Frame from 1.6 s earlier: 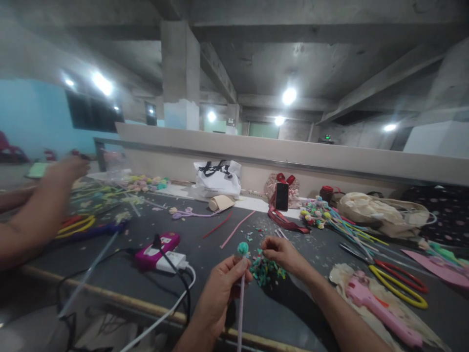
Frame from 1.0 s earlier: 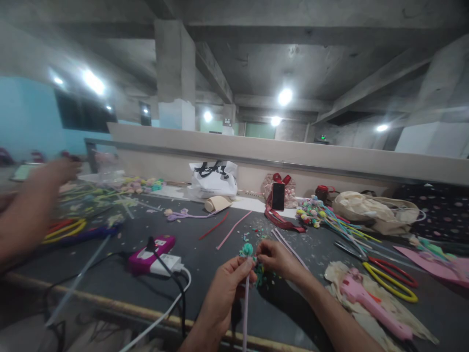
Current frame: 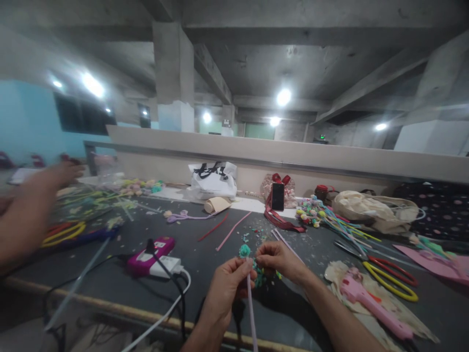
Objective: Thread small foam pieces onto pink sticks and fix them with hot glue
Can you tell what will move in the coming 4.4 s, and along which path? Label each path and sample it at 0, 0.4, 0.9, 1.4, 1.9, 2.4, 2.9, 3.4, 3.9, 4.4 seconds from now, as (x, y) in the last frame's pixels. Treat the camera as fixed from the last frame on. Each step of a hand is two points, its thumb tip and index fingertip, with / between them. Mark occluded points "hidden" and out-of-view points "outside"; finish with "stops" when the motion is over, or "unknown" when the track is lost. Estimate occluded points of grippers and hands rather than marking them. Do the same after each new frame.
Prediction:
pink stick with teal foam flower: (250, 292) (252, 293) (253, 296) (250, 296) (250, 292) (256, 294) (256, 293) (258, 293) (260, 294) (261, 296)
pink hot glue gun: (371, 304) (371, 304) (371, 304) (371, 304) (371, 304) (371, 304) (371, 304) (371, 304) (362, 294) (372, 273)
beige cloth: (376, 310) (376, 310) (376, 310) (376, 310) (376, 310) (376, 310) (376, 310) (376, 310) (376, 310) (381, 321)
left hand: (253, 260)/(252, 269) (255, 262)/(255, 271) (259, 265)/(257, 275) (258, 265)/(259, 283) (257, 262)/(257, 277) (261, 267)/(261, 285) (262, 268)/(262, 287) (264, 268)/(264, 288) (266, 271)/(264, 289) (268, 272)/(266, 290)
right hand: (257, 260)/(258, 263) (256, 266)/(260, 269) (261, 273)/(262, 273) (261, 269)/(262, 272) (259, 255)/(261, 266) (326, 286)/(332, 292) (357, 284)/(357, 283) (389, 291)/(381, 290) (364, 297)/(366, 293) (373, 280)/(369, 280)

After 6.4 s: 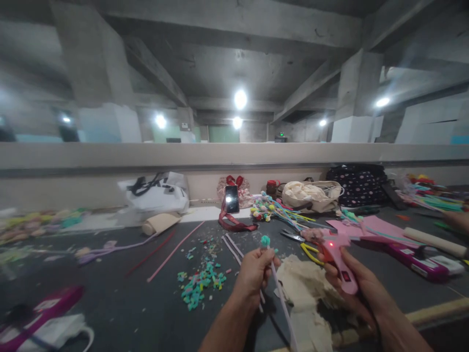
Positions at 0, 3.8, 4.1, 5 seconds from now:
pink stick with teal foam flower: (278, 288) (195, 335) (190, 341) (195, 351)
pink hot glue gun: (337, 262) hidden (274, 288) (268, 303)
left hand: (274, 250)/(276, 263) (204, 298)/(203, 318) (202, 299)/(201, 327) (208, 322)/outside

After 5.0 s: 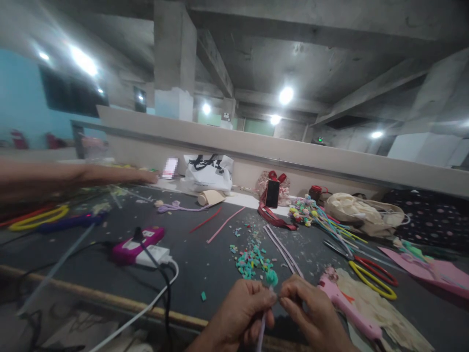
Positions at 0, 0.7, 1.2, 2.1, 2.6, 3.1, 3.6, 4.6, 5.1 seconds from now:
pink stick with teal foam flower: (265, 315) (246, 350) (245, 351) (251, 320) (250, 325) (254, 312) (248, 281) (186, 292) (206, 291)
left hand: (278, 295)/(271, 319) (269, 315)/(269, 328) (268, 317)/(271, 329) (275, 298)/(271, 310) (274, 310)/(273, 324) (271, 288)/(268, 305) (252, 262)/(253, 269) (205, 254)/(203, 263) (222, 262)/(217, 270)
right hand: (287, 302)/(289, 311) (285, 301)/(285, 309) (282, 303)/(284, 314) (303, 291)/(293, 283) (287, 327)/(271, 292) (290, 302)/(280, 271) (250, 282)/(249, 294) (245, 288)/(240, 292) (220, 279)/(218, 280)

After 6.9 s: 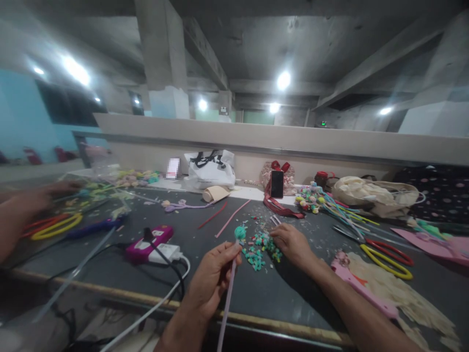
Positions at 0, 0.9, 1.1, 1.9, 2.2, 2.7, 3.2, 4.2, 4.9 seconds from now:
pink stick with teal foam flower: (231, 284) (234, 284) (230, 283) (231, 282) (234, 283) (242, 283) (242, 284) (250, 284) (251, 283)
left hand: (240, 248)/(238, 260) (242, 248)/(240, 262) (237, 247)/(236, 260) (240, 248)/(238, 261) (242, 251)/(240, 262) (251, 252)/(248, 267) (251, 251)/(248, 268) (258, 249)/(258, 269) (259, 250)/(257, 269)
right hand: (274, 240)/(268, 240) (269, 248)/(265, 250) (269, 253)/(264, 255) (268, 241)/(264, 241) (281, 234)/(275, 234) (277, 248)/(272, 250) (281, 243)/(276, 243) (279, 243)/(280, 248) (280, 239)/(282, 245)

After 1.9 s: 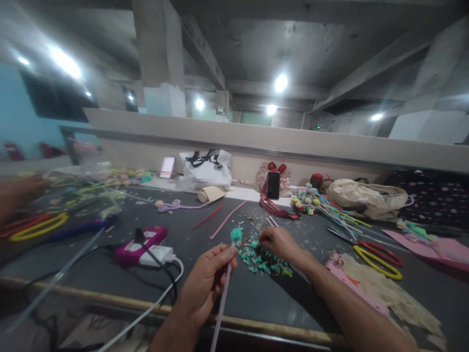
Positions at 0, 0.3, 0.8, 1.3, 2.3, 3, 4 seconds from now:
pink stick with teal foam flower: (226, 285) (230, 285) (237, 285) (237, 286) (245, 285) (246, 285) (251, 285)
left hand: (236, 249)/(233, 262) (238, 252)/(235, 264) (247, 253)/(243, 268) (247, 252)/(244, 269) (255, 250)/(253, 271) (255, 251)/(253, 270) (254, 249)/(256, 265)
right hand: (264, 242)/(260, 242) (277, 234)/(271, 234) (273, 249)/(268, 251) (277, 244)/(272, 243) (275, 244)/(276, 249) (276, 240)/(278, 246) (268, 258)/(269, 263)

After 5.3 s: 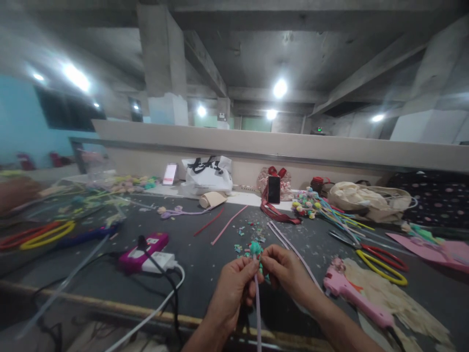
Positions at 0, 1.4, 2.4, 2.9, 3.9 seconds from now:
pink stick with teal foam flower: (257, 293) (259, 295) (270, 297) (282, 297) (358, 303)
pink hot glue gun: (353, 293) (353, 293) (348, 286) (385, 260) (380, 251)
beige cloth: (383, 298) (383, 298) (383, 298) (402, 313) (413, 309)
left hand: (258, 259)/(259, 276) (260, 264)/(264, 280) (274, 273)/(273, 293) (287, 276)/(285, 295) (339, 258)/(335, 265)
right hand: (261, 259)/(263, 268) (264, 259)/(262, 266) (353, 294)/(353, 290) (373, 262)/(363, 259) (368, 255)/(361, 259)

